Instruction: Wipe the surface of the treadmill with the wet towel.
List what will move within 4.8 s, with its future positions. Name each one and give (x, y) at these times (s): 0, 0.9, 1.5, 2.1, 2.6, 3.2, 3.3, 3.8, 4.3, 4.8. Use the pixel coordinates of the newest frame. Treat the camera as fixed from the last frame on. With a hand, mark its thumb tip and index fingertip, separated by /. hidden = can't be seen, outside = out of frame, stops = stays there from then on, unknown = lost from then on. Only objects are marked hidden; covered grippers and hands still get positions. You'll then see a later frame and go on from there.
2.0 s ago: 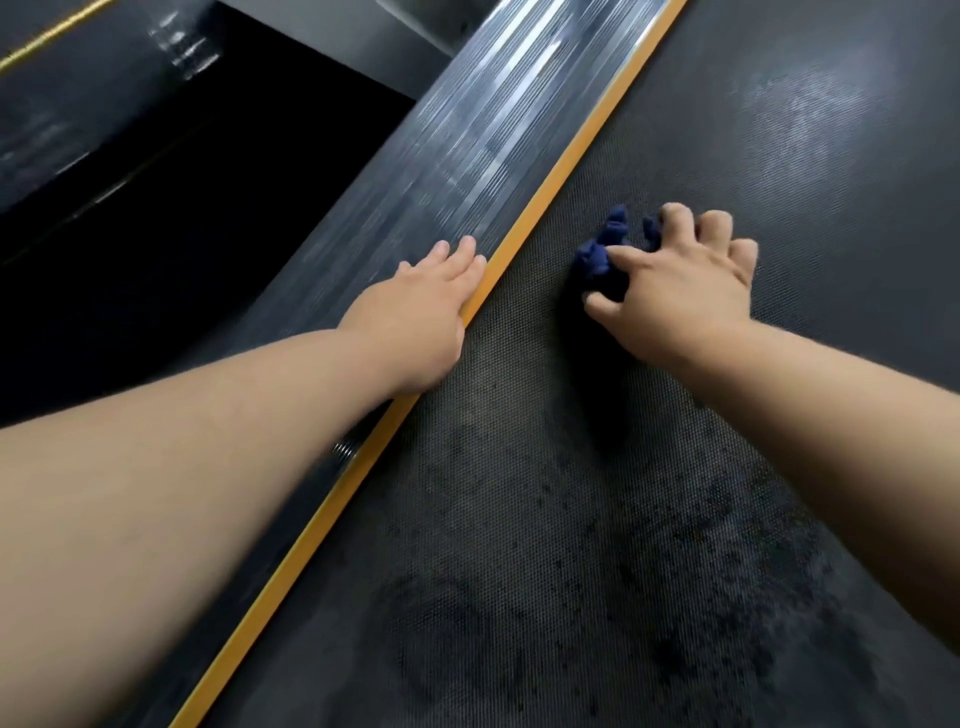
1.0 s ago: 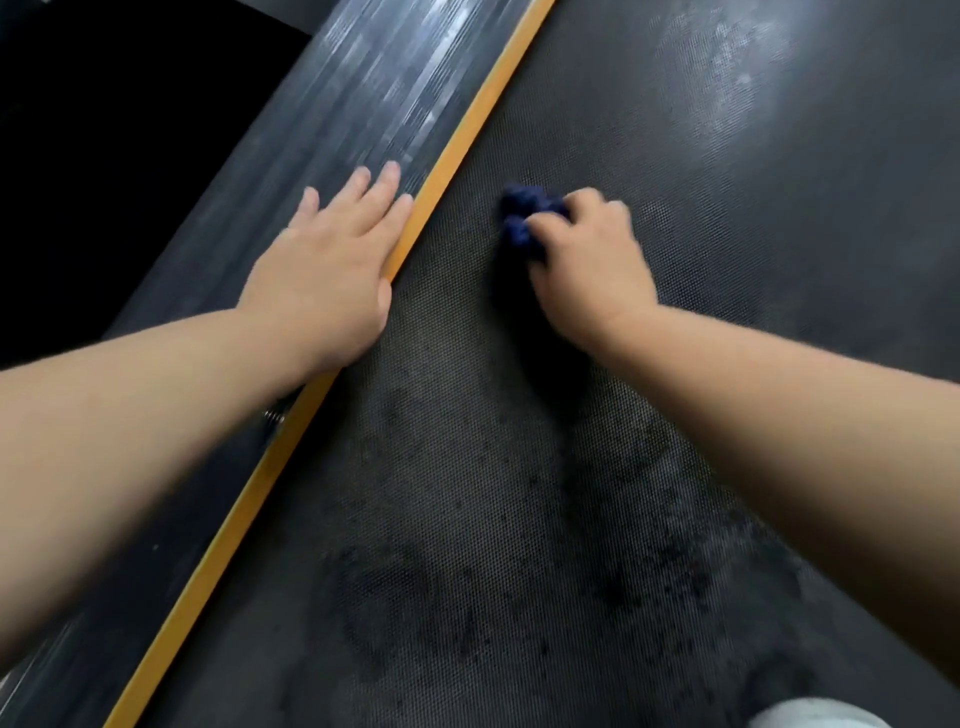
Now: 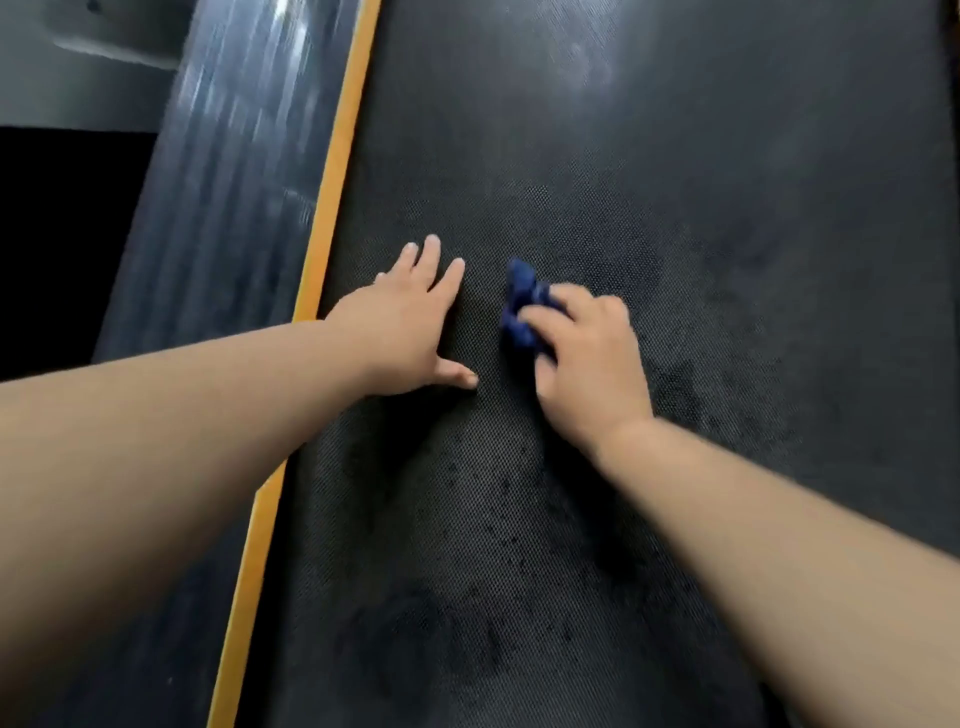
dark blue towel: (526, 306) (580, 280) (620, 319) (670, 359) (707, 362) (731, 368) (717, 334) (668, 361) (766, 383) (774, 285)
left hand: (480, 378)/(460, 250) (514, 416)/(522, 262) (547, 414)/(549, 258) (608, 406)/(580, 260) (640, 422)/(636, 266) (642, 422)/(636, 264) (641, 422)/(637, 265) (626, 407)/(628, 264) (679, 404)/(674, 246) (677, 405)/(690, 258)
right hand: (537, 348)/(525, 320) (576, 311)/(577, 277) (629, 370)/(613, 329) (683, 409)/(665, 360) (702, 410)/(704, 361) (725, 405)/(733, 352) (717, 368)/(720, 318) (677, 397)/(661, 350) (752, 416)/(760, 378) (786, 313)/(767, 297)

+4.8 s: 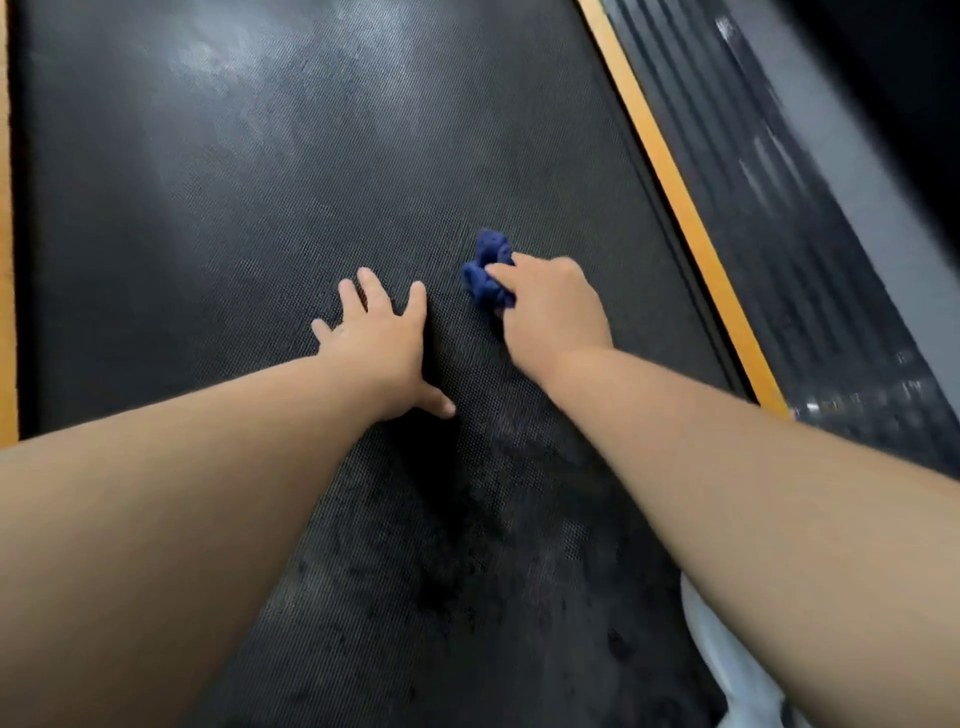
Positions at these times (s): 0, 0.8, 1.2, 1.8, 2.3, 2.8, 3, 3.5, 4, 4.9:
dark blue towel: (490, 273) (554, 368) (511, 247) (549, 302) (583, 349) (620, 377) (620, 377) (621, 313) (640, 403) (671, 360)
left hand: (456, 414)/(418, 273) (451, 417)/(414, 277) (450, 423)/(443, 272) (445, 419)/(442, 270) (470, 448)/(488, 353) (466, 430)/(500, 336) (512, 416)/(507, 317) (616, 349)/(628, 306) (639, 436)/(650, 388) (645, 362)/(659, 366)
right hand: (510, 294)/(494, 284) (577, 408)/(553, 368) (528, 260)/(512, 249) (560, 328)/(544, 300) (578, 392)/(583, 305) (672, 355)/(705, 258) (694, 344)/(710, 272) (725, 315)/(712, 268) (750, 310)/(723, 271) (788, 314)/(768, 278)

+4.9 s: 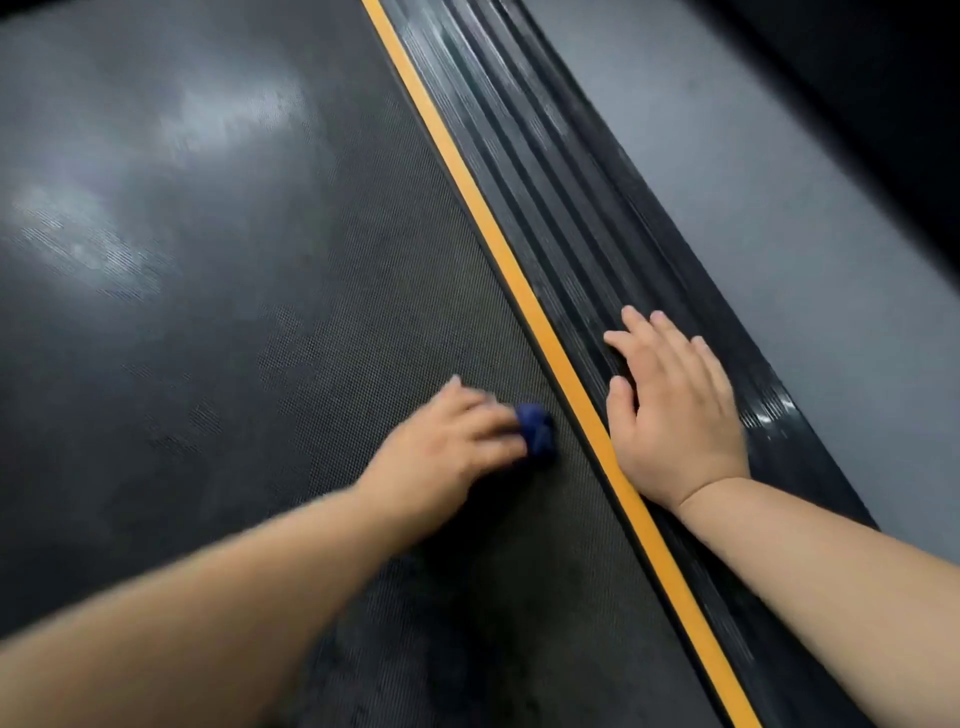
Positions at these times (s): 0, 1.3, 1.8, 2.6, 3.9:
dark blue towel: (525, 432) (477, 295) (463, 321) (609, 628) (526, 504)
left hand: (483, 447)/(511, 441) (454, 323)/(472, 281) (442, 356)/(461, 312) (566, 705)/(603, 660) (440, 682)/(406, 509)
right hand: (618, 378)/(605, 335) (616, 381)/(606, 338) (620, 374)/(611, 331) (671, 497)/(658, 427) (565, 531)/(534, 476)

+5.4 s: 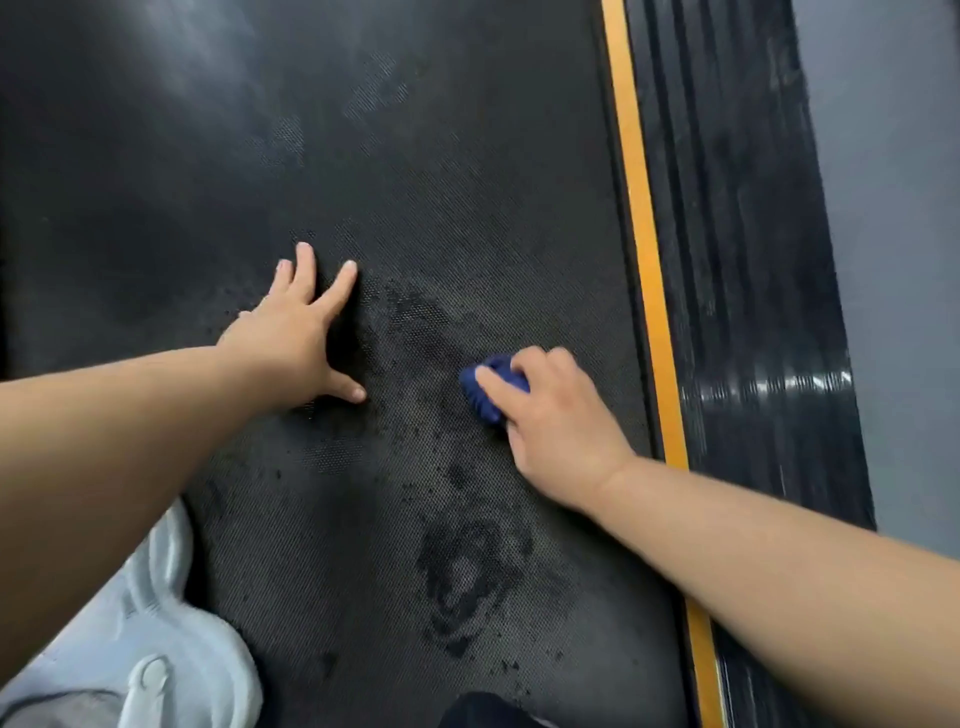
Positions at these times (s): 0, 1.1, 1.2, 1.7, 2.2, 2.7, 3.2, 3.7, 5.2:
dark blue towel: (494, 389) (424, 323) (420, 257) (412, 252) (398, 279) (365, 298) (354, 292) (327, 294) (280, 302)
left hand: (370, 399)/(352, 253) (294, 431)/(305, 287) (289, 434)/(301, 293) (286, 430)/(303, 293) (288, 429)/(303, 293) (283, 430)/(257, 300) (267, 423)/(255, 298) (264, 423)/(255, 299) (234, 437)/(197, 304)
right hand: (516, 423)/(492, 371) (431, 326)/(428, 312) (428, 261)/(423, 250) (414, 256)/(411, 244) (394, 285)/(392, 276) (359, 313)/(358, 292) (348, 298)/(345, 280) (311, 292)/(310, 281) (279, 313)/(267, 285)

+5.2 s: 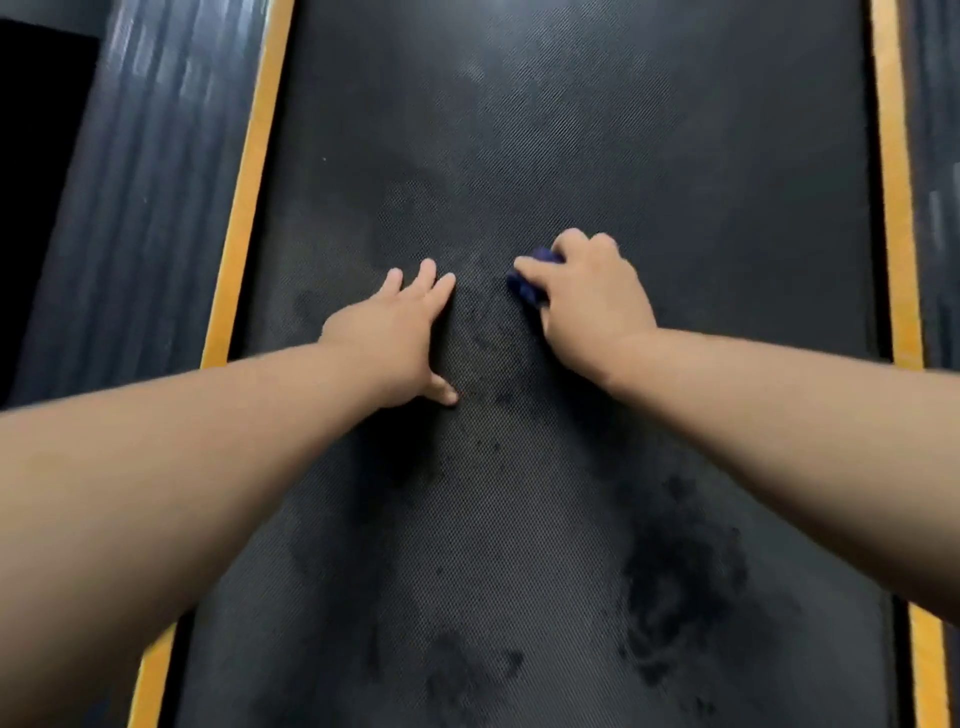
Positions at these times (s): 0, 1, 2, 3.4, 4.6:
dark blue towel: (533, 279) (503, 289) (464, 380) (472, 305) (438, 234)
left hand: (457, 400)/(452, 264) (397, 401)/(411, 266) (394, 403)/(409, 268) (455, 323)/(466, 292) (429, 234)/(434, 211)
right hand: (531, 289)/(522, 261) (505, 285)/(508, 271) (466, 380)/(459, 374) (558, 330)/(543, 290) (560, 329)/(545, 285)

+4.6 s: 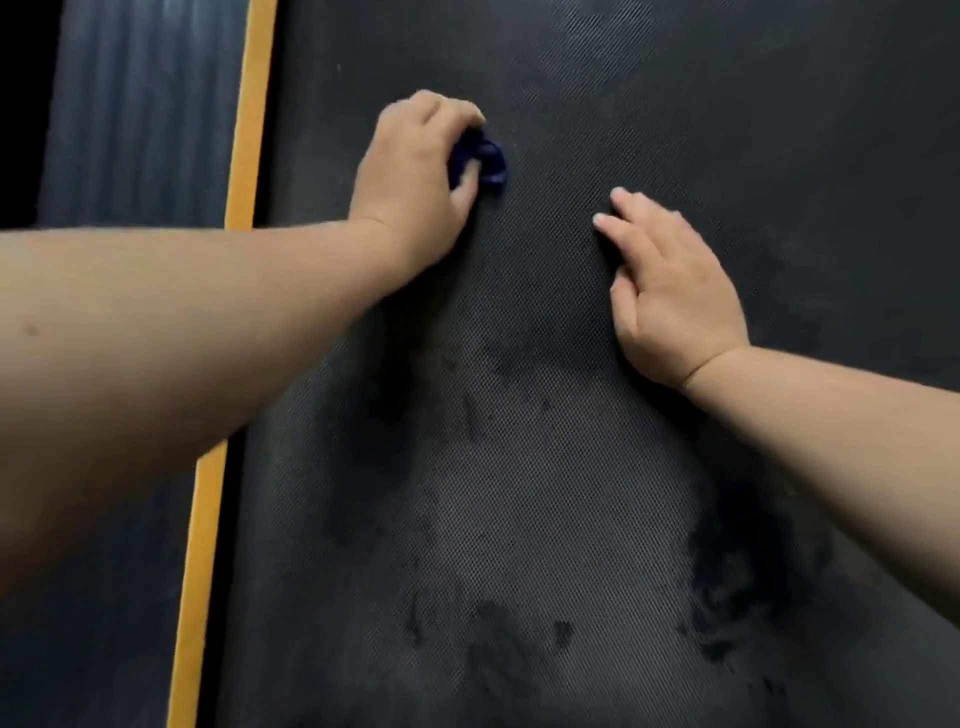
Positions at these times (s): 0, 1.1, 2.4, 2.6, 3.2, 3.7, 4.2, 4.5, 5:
dark blue towel: (474, 159) (402, 351) (379, 266) (384, 256) (304, 241) (299, 232) (281, 207) (293, 149) (284, 203)
left hand: (464, 159)/(469, 130) (321, 313)/(283, 218) (334, 427)/(186, 306) (293, 413)/(190, 300) (259, 402)/(177, 296) (211, 356)/(184, 286) (227, 358)/(168, 289) stops
right hand: (620, 271)/(601, 219) (387, 399)/(373, 297) (371, 282)/(361, 251) (333, 315)/(336, 243) (297, 254)/(305, 202) (302, 237)/(289, 206) (292, 206)/(266, 196) (304, 135)/(288, 97) (298, 180)/(269, 144)

